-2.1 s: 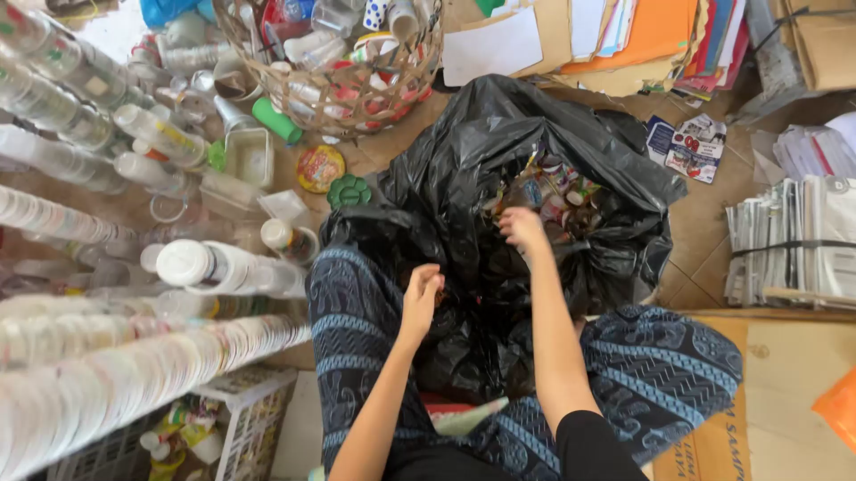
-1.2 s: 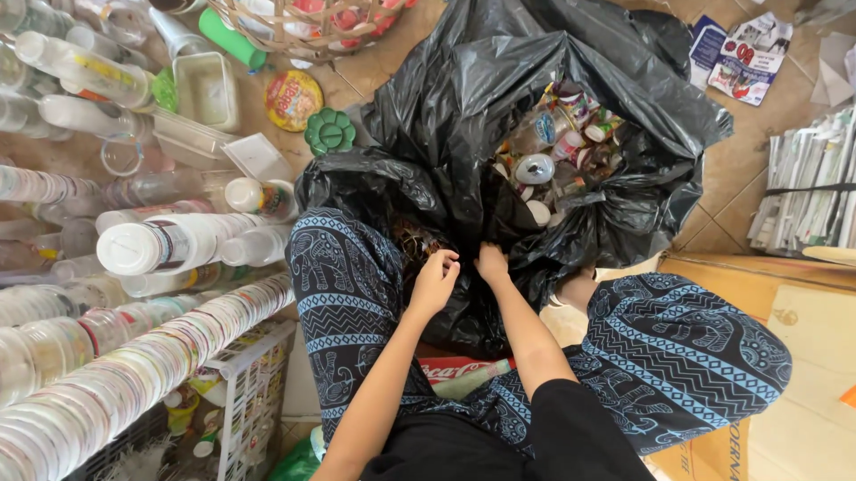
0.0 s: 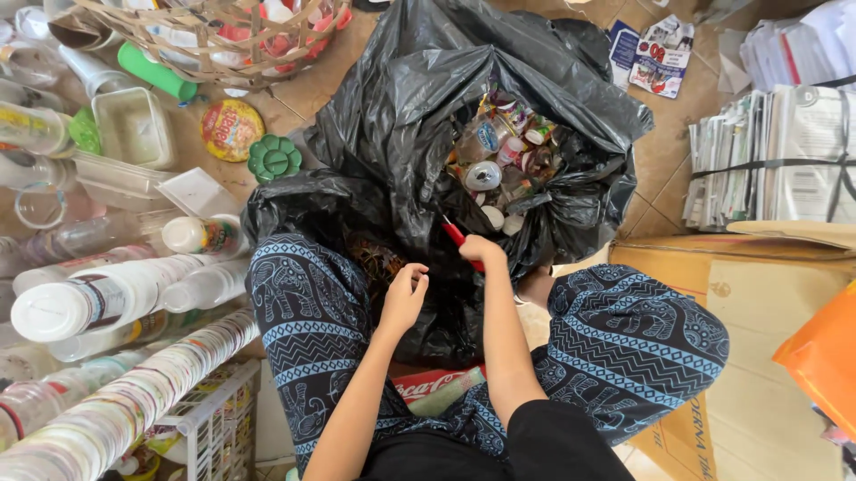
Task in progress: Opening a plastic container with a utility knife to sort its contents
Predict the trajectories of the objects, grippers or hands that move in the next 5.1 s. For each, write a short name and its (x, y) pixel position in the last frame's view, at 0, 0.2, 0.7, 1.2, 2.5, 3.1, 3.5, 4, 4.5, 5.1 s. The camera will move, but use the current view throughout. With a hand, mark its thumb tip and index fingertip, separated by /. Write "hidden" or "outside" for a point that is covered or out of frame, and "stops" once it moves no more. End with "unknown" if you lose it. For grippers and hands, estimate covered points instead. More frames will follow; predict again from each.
red utility knife: (459, 240) (488, 220) (503, 160) (528, 147) (711, 410) (777, 454) outside outside outside outside
clear printed plastic cup with white seal: (481, 175) (481, 175) (481, 175) (460, 184) hidden hidden hidden hidden outside outside
left hand: (424, 275)/(426, 271) (421, 275)/(423, 271) (421, 270)/(428, 295) (419, 262)/(426, 273) outside/(448, 366) outside outside outside outside outside/(414, 385)
right hand: (463, 254)/(464, 253) (476, 239)/(484, 241) (496, 180)/(503, 174) (496, 171)/(511, 170) (575, 414)/(639, 421) (613, 429)/(690, 441) (660, 447)/(725, 439) (696, 441)/(755, 434) (706, 429)/(763, 422) (713, 411)/(767, 402)

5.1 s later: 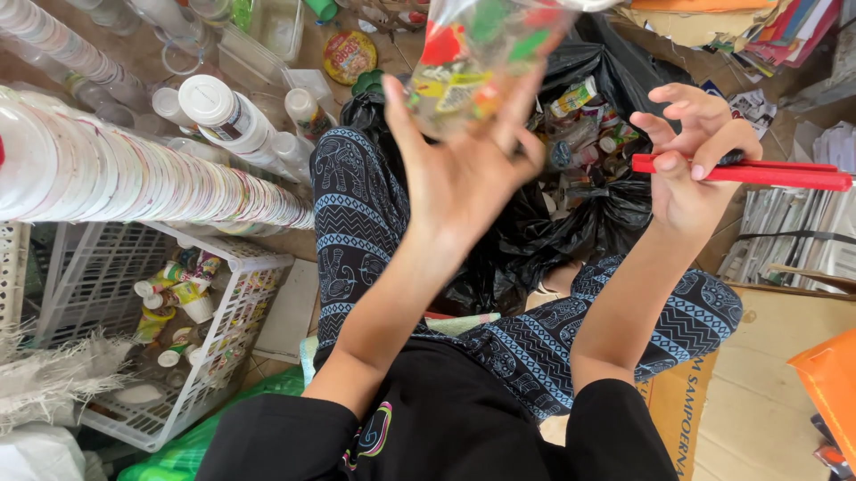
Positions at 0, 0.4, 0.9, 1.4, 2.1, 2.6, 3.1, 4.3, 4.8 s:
red utility knife: (756, 172) (785, 172) (792, 164) (795, 144) (646, 131) (604, 178) (565, 146) (523, 233) (524, 237)
clear printed plastic cup with white seal: (484, 56) (561, 147) (512, 82) (481, 173) (539, 132) (501, 154) (490, 102) (418, 122) (421, 131)
left hand: (385, 85)/(480, 55) (559, 192)/(552, 137) (530, 117)/(485, 59) (484, 192)/(495, 142) (526, 169)/(523, 69) (479, 167)/(465, 81) (510, 164)/(462, 72) (422, 166)/(452, 96) (425, 181)/(463, 106)
right hand: (661, 159)/(699, 162) (705, 146)/(739, 160) (726, 136)/(755, 153) (724, 118)/(758, 141) (603, 171)/(615, 76) (529, 214)/(572, 116) (502, 161)/(554, 96) (525, 247)/(499, 229) (528, 254)/(506, 232)

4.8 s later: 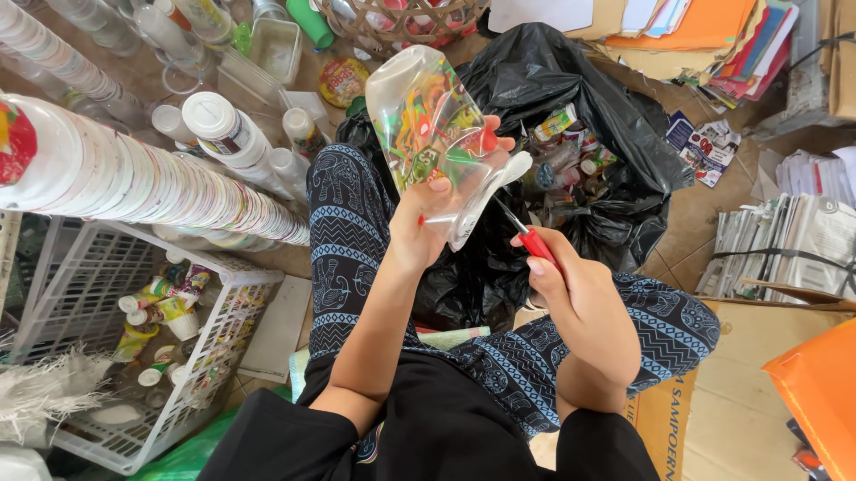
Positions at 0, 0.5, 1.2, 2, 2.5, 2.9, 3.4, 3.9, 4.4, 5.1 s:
red utility knife: (534, 243) (559, 230) (566, 231) (531, 217) (542, 222) (547, 221) (549, 221) (550, 217) (558, 227) (558, 232)
clear printed plastic cup with white seal: (439, 140) (442, 143) (440, 150) (428, 148) (433, 150) (437, 154) (440, 162) (441, 164) (449, 172) (417, 158)
left hand: (443, 187)/(478, 119) (437, 179)/(487, 123) (454, 204)/(477, 128) (417, 197)/(430, 143) (424, 188)/(466, 119) (435, 190)/(471, 119) (453, 206)/(472, 137) (448, 209)/(487, 123) (450, 214)/(490, 126) (403, 191)/(438, 110)
right hand: (539, 258)/(515, 239) (558, 238)/(538, 212) (567, 239)/(549, 206) (537, 228)/(527, 200) (551, 223)/(534, 211) (557, 222)/(538, 213) (565, 219)/(538, 210) (566, 217)/(540, 212) (577, 228)/(552, 222) (572, 239)/(551, 222)

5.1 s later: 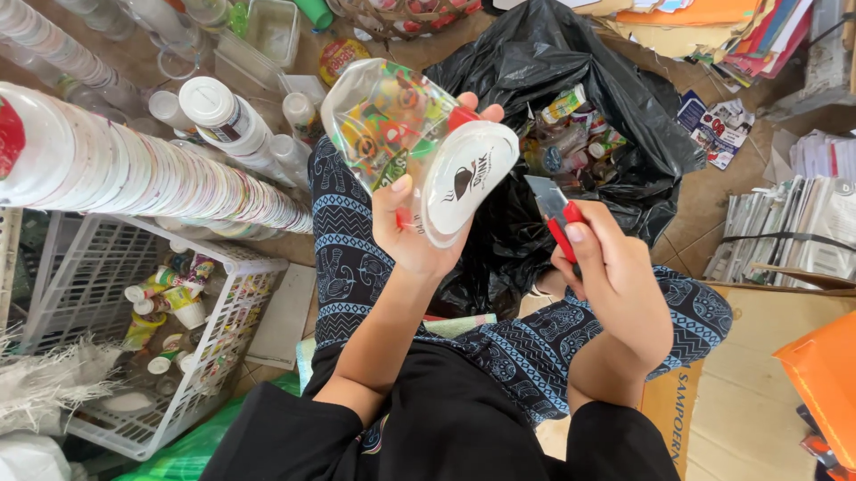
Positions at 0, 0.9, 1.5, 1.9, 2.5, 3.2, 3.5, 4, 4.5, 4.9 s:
red utility knife: (562, 222) (546, 220) (558, 214) (603, 162) (613, 175) (615, 193) (579, 207) (572, 211) (572, 214) (557, 212)
clear printed plastic cup with white seal: (415, 147) (410, 166) (402, 154) (496, 141) (518, 188) (559, 118) (566, 96) (586, 90) (568, 88) (578, 113)
left hand: (400, 182)/(436, 96) (426, 213)/(459, 112) (393, 194)/(431, 97) (456, 160)/(493, 133) (520, 189)/(531, 172) (502, 153)/(488, 146) (505, 147)/(483, 128) (519, 161)/(505, 161) (519, 181)/(481, 152) (495, 155)/(480, 143)
right hand: (576, 229)/(555, 211) (557, 224)/(537, 213) (568, 208)/(540, 203) (557, 158)/(582, 149) (553, 175)/(598, 163) (622, 200)/(618, 154) (571, 214)/(576, 179) (567, 213)/(571, 179) (566, 216)/(570, 178) (549, 213)/(557, 179)

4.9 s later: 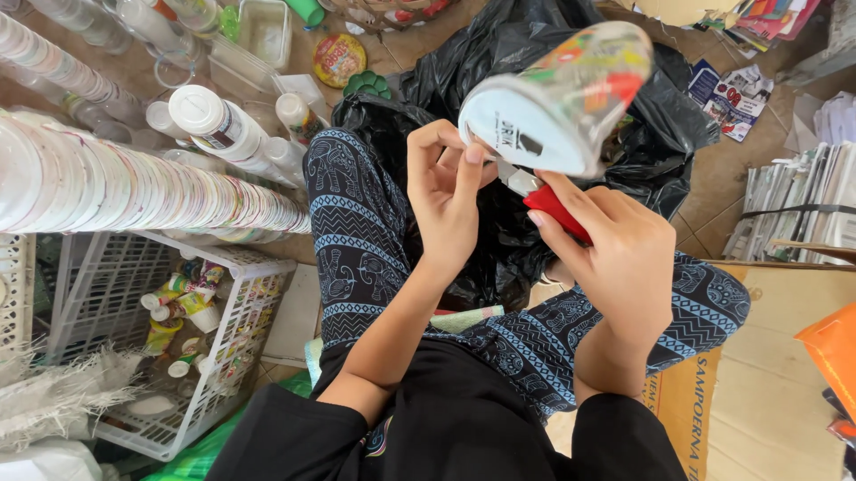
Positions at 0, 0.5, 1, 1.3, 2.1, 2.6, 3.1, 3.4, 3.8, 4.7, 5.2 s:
red utility knife: (548, 206) (546, 188) (537, 176) (528, 158) (523, 138) (519, 129) (506, 132) (504, 128) (514, 151) (593, 124) (567, 176)
clear printed plastic cup with white seal: (562, 102) (538, 78) (518, 69) (482, 64) (464, 58) (463, 56) (455, 56) (456, 54) (465, 80) (525, 118) (498, 81)
left hand: (479, 152)/(462, 140) (476, 149)/(456, 129) (474, 143)/(461, 153) (469, 129)/(459, 149) (454, 121)/(444, 146) (449, 118)/(440, 143) (435, 121)/(429, 139) (434, 118)/(428, 135) (438, 129)/(428, 130) (488, 155)/(472, 110) (465, 143)/(440, 124)
right hand: (541, 208)/(546, 172) (537, 191)/(548, 153) (528, 184)/(539, 148) (517, 168)/(523, 135) (511, 144)/(517, 114) (506, 132)/(514, 103) (496, 133)/(503, 109) (493, 130)/(504, 105) (501, 160)/(509, 132) (518, 133)/(563, 128) (550, 177)/(560, 150)

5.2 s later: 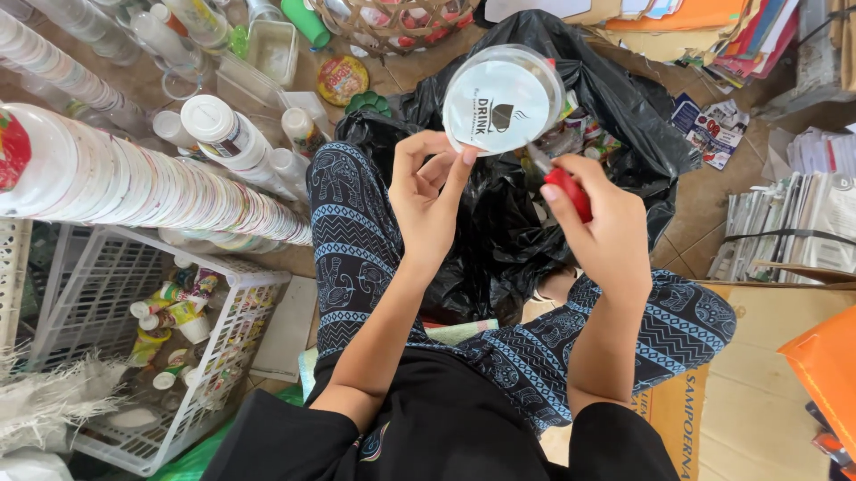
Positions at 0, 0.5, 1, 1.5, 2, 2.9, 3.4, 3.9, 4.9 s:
red utility knife: (563, 188) (542, 201) (543, 201) (538, 200) (533, 187) (509, 195) (518, 193) (532, 187) (544, 167)
clear printed plastic cup with white seal: (503, 100) (506, 100) (507, 105) (504, 106) (496, 104) (485, 110) (480, 112) (500, 134) (487, 174)
left hand: (471, 154)/(448, 136) (478, 161)/(466, 158) (486, 168)/(468, 164) (486, 168)/(469, 165) (481, 169)/(466, 163) (478, 172)/(466, 162) (463, 161)/(449, 160) (472, 165)/(460, 167) (501, 194)/(488, 207)
right hand: (548, 189)/(557, 165) (527, 204)/(534, 178) (527, 204)/(537, 177) (522, 203)/(529, 176) (515, 191)/(525, 163) (501, 200)/(487, 147) (507, 192)/(506, 133) (522, 191)/(522, 140) (523, 160)/(566, 101)

